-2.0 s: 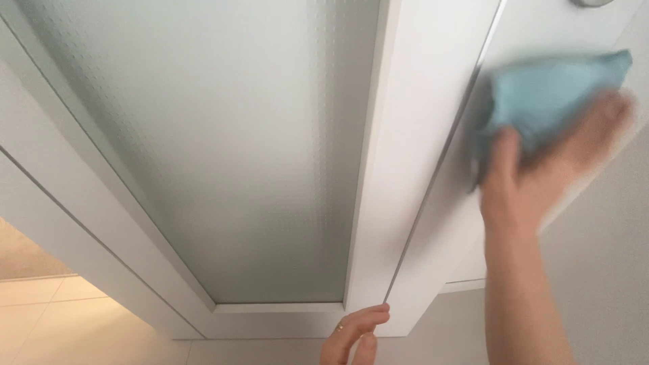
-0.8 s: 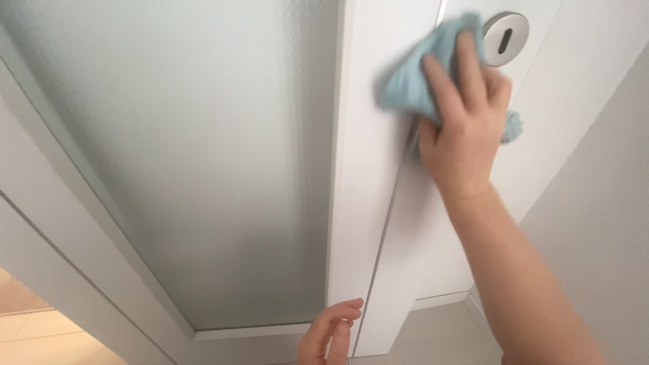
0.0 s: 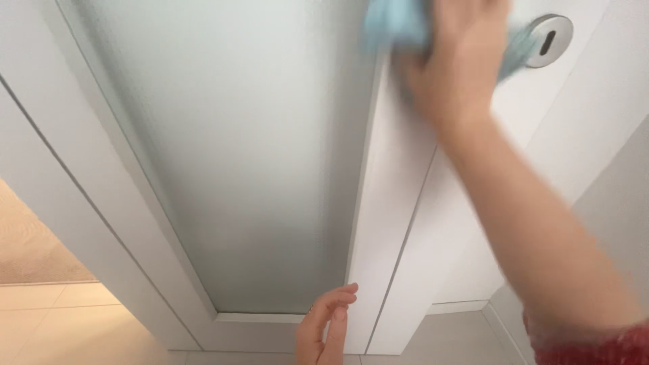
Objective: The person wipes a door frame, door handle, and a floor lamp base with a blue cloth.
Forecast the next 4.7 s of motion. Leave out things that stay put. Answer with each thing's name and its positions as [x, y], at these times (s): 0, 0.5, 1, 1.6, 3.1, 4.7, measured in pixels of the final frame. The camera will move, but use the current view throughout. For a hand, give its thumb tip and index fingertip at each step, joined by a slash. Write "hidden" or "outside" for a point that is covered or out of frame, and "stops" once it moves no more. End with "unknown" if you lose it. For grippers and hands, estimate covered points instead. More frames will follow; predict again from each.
blue cleaning cloth: [426, 25] [417, 236] [405, 215] [416, 330] [192, 320] [522, 250]
white door with frosted glass panel: [248, 142] [248, 142] [248, 142] [248, 142] [248, 142] outside
left hand: [339, 308]/[352, 302] [318, 314]/[307, 283] [298, 329]/[289, 299] [261, 363]/[247, 338] [167, 325]/[187, 311] [585, 99]/[529, 77]
right hand: [419, 62]/[431, 4] [410, 245]/[388, 229] [386, 230]/[390, 208] [395, 345]/[380, 333] [259, 325]/[262, 324] [574, 256]/[556, 252]

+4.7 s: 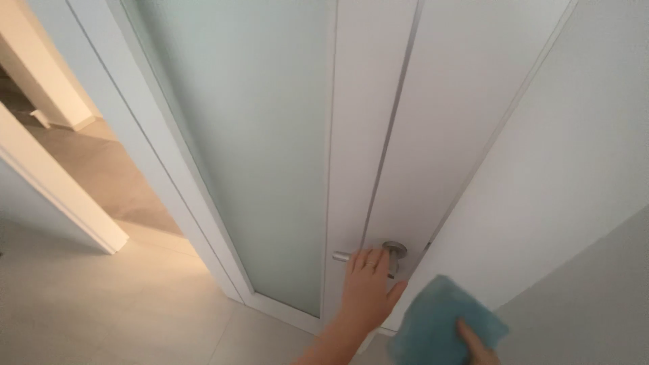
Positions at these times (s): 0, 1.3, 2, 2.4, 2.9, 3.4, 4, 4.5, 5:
blue cleaning cloth: [444, 324] [415, 283] [174, 352] hidden outside outside hidden outside outside
white door with frosted glass panel: [269, 142] [200, 200] outside outside outside outside [11, 218] outside [2, 211]
left hand: [403, 279]/[386, 250] outside/[261, 329] outside outside outside outside outside outside outside
right hand: [472, 345]/[474, 335] [428, 282]/[425, 268] [162, 347]/[168, 311] unknown

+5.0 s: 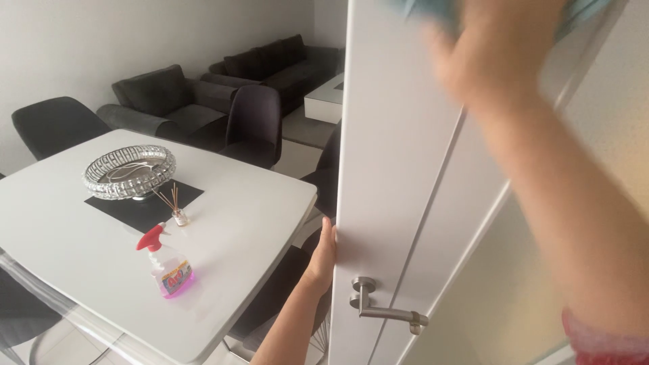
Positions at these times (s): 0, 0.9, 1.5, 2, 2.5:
blue cleaning cloth: [410, 207] outside [445, 24] [411, 145] [363, 23]
white door with frosted glass panel: [558, 223] [543, 224] [547, 229] [560, 219] [544, 234]
left hand: [325, 221]/[342, 224] [328, 204]/[333, 201] [326, 202]/[333, 203] [324, 204]/[328, 204] [323, 206]/[327, 205]

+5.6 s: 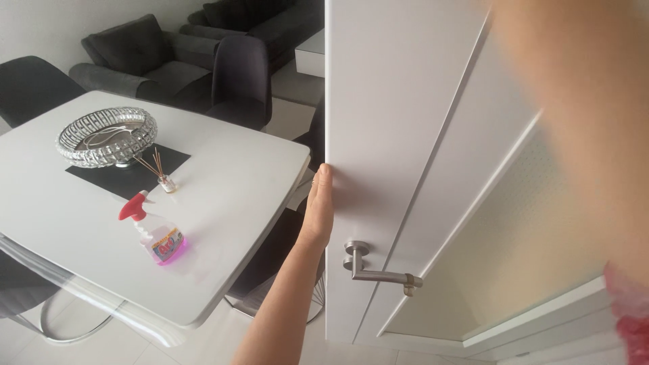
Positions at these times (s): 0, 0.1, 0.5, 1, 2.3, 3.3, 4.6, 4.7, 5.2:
blue cleaning cloth: hidden [344, 42] [402, 243] [424, 227] [457, 261] [346, 295] [573, 308] outside [522, 226]
white door with frosted glass panel: [537, 203] [545, 197] [555, 194] [563, 193] [599, 171] [581, 185] [634, 191] [642, 181] outside
left hand: [323, 169]/[325, 166] [318, 168]/[325, 168] [306, 172]/[346, 180] [324, 181]/[333, 184] [344, 189]/[349, 194] [355, 216]/[358, 215] [369, 228]/[360, 226] [363, 229]/[352, 230] [346, 240]/[336, 237]

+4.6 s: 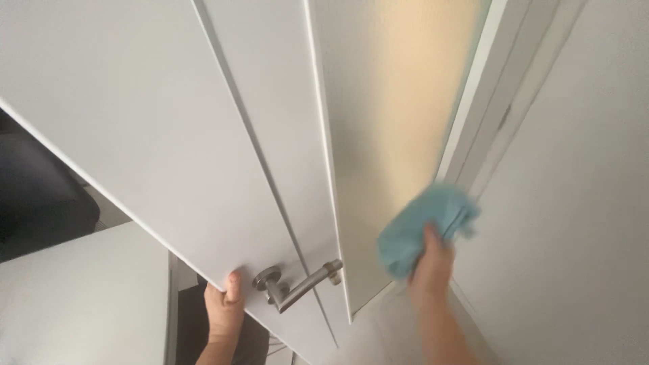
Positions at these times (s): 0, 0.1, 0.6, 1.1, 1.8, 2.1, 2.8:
blue cleaning cloth: [426, 229] [457, 134] [357, 187] [377, 266] [474, 52] outside [383, 175]
white door with frosted glass panel: [396, 132] [399, 117] [417, 83] [413, 99] [413, 99] [367, 113] [360, 108]
left hand: [233, 273]/[232, 268] [231, 275]/[228, 277] [213, 306]/[209, 302] [363, 287]/[350, 277] [281, 304]/[251, 298] [134, 339]/[142, 318] [126, 334]/[137, 316]
right hand: [427, 226]/[423, 216] [442, 157]/[444, 136] [368, 213]/[343, 195] [398, 250]/[385, 254] [451, 101]/[497, 50] [239, 49]/outside [380, 187]/[357, 199]

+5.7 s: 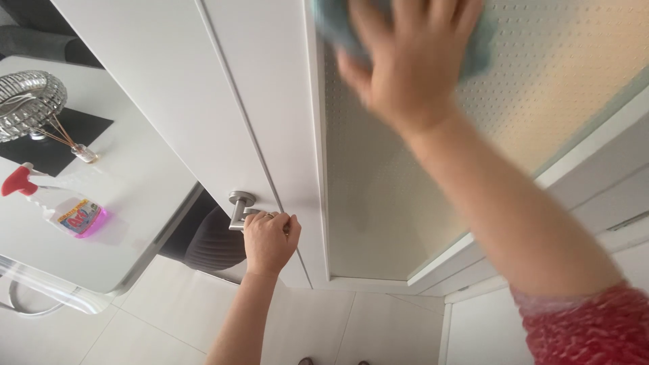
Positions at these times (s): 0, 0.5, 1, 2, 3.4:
blue cleaning cloth: [401, 28] [503, 80] [379, 76] [428, 49] [404, 142]
white door with frosted glass panel: [446, 132] [442, 124] [436, 120] [421, 151] [442, 105]
left hand: [291, 216]/[286, 233] [294, 219]/[290, 235] [293, 221]/[290, 236] [204, 215]/[229, 209] [240, 100]/[235, 94]
right hand: [356, 51]/outside [483, 123]/[471, 95] [341, 132]/[339, 98] [393, 83]/[389, 27] [383, 168]/[379, 147]

